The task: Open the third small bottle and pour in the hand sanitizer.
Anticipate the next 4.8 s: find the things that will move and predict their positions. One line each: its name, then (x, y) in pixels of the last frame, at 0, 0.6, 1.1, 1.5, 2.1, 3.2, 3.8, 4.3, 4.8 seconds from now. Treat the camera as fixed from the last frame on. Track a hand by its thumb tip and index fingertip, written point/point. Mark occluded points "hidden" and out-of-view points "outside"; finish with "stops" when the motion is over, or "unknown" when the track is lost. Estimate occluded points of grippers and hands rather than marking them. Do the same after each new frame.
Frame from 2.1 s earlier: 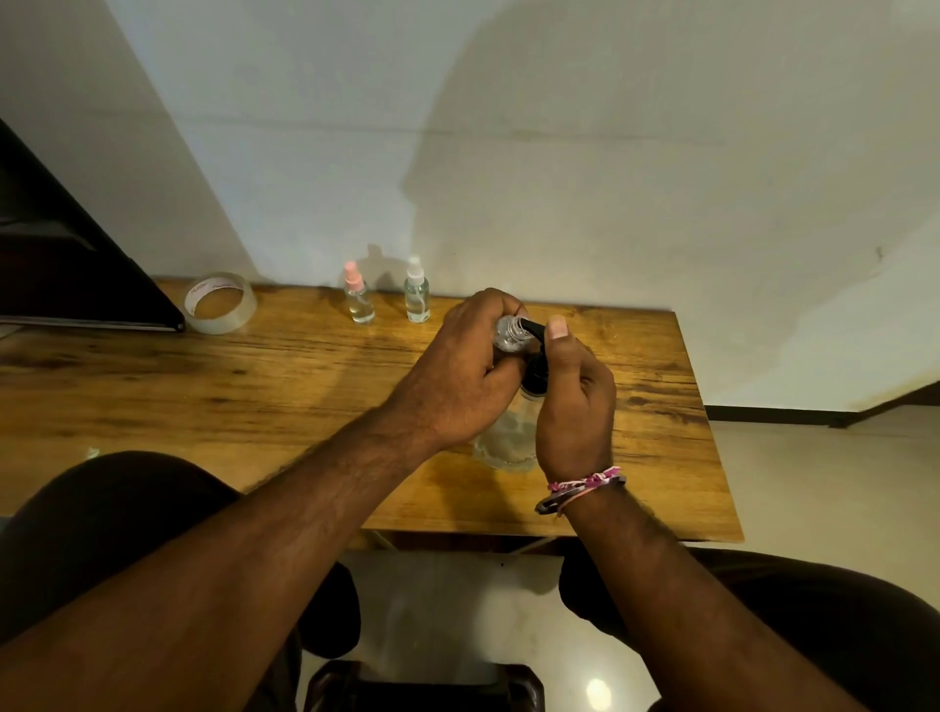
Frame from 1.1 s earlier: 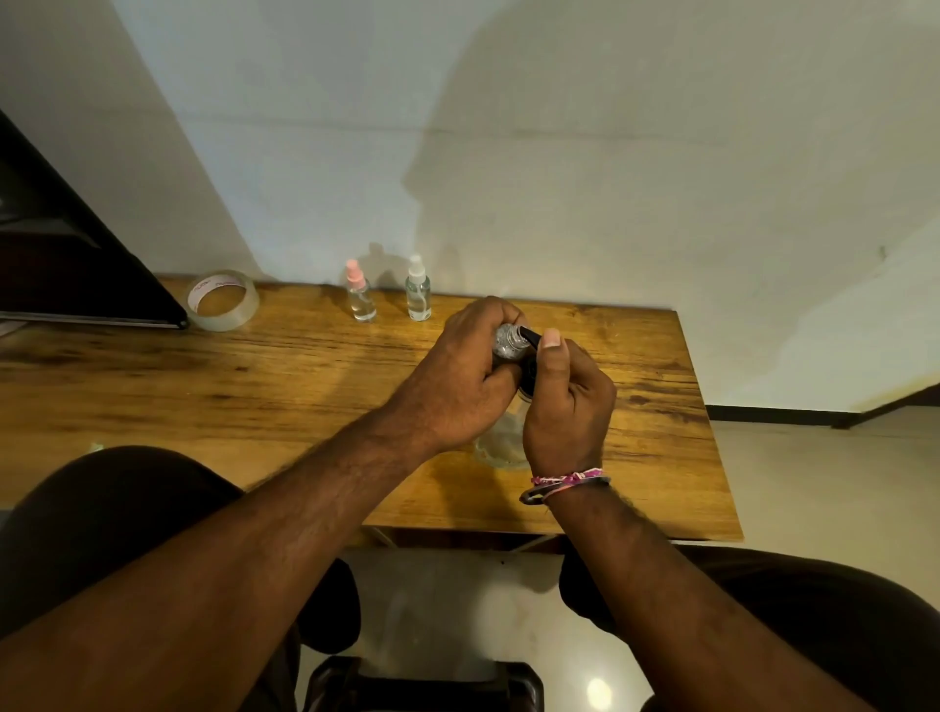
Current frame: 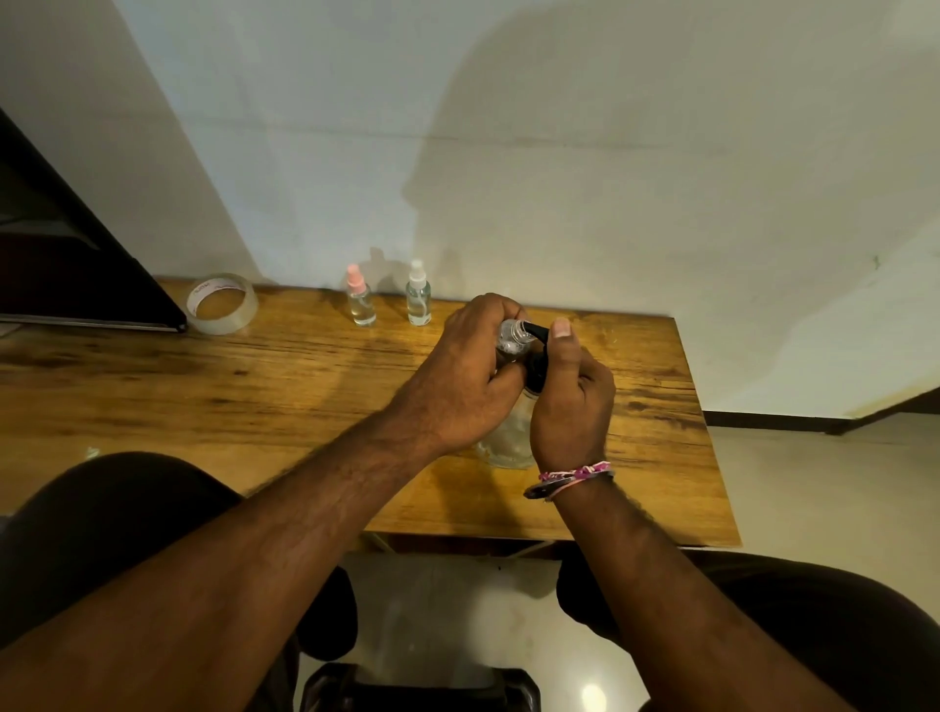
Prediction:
small clear plastic bottle: (510, 341) (508, 347) (507, 339) (509, 343) (509, 341) (506, 340) (506, 342) (484, 352) (468, 406)
left hand: (515, 363)/(523, 327) (511, 369)/(523, 336) (509, 358)/(521, 327) (513, 360)/(524, 331) (511, 362)/(524, 332) (511, 356)/(522, 329) (512, 362)/(518, 331) (494, 374)/(500, 343) (478, 430)/(480, 391)
right hand: (564, 322)/(521, 352) (562, 331)/(527, 367) (562, 315)/(514, 344) (561, 323)/(522, 356) (562, 325)/(518, 356) (556, 323)/(518, 355) (560, 322)/(517, 353) (557, 328)/(528, 345) (523, 436)/(577, 391)

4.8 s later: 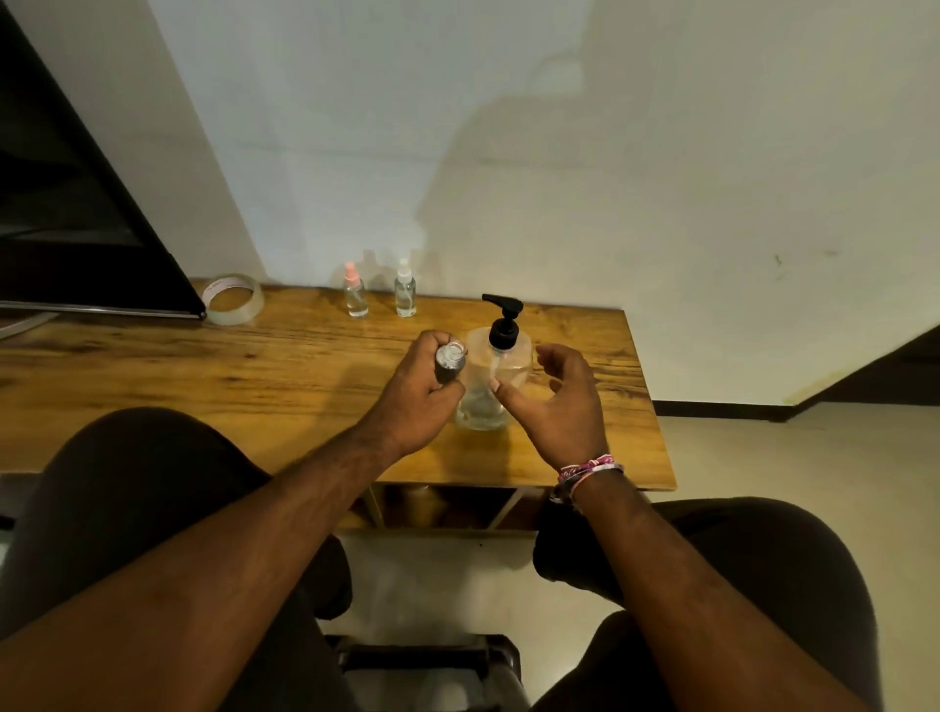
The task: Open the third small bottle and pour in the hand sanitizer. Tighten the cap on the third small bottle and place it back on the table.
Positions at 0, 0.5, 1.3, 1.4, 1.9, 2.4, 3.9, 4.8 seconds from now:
small clear plastic bottle: (448, 363) (389, 395) (361, 403) (358, 405) (342, 405) (350, 405) (366, 383) (367, 377)
pink pump cap with tube: hidden (405, 410) (394, 402) (393, 402) (373, 351) (368, 327) (370, 349) (377, 345)
left hand: (456, 382)/(458, 350) (400, 412)/(399, 378) (363, 416)/(367, 389) (360, 421)/(366, 392) (344, 420)/(349, 387) (354, 420)/(359, 390) (381, 379)/(382, 358) (383, 374)/(384, 355)
right hand: (491, 381)/(534, 351) (431, 441)/(439, 439) (376, 400)/(409, 391) (378, 403)/(410, 389) (370, 350)/(386, 336) (367, 325)/(383, 311) (361, 366)/(371, 351) (365, 360)/(378, 351)

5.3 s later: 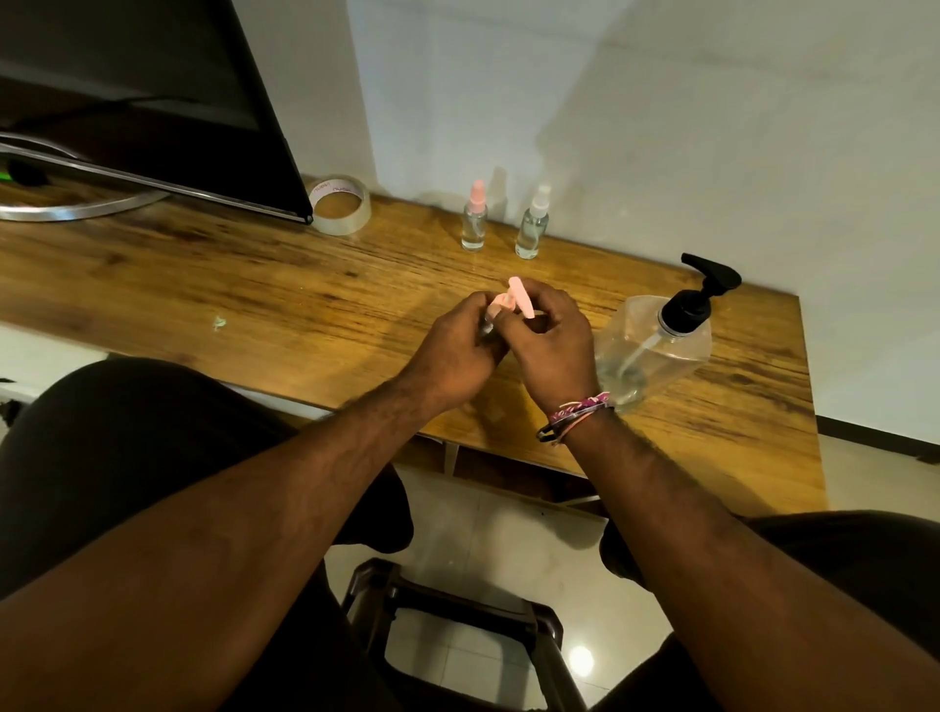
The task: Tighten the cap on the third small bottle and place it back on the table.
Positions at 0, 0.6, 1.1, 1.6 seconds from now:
pink pump cap with tube: (513, 298) (506, 291) (516, 286) (520, 280)

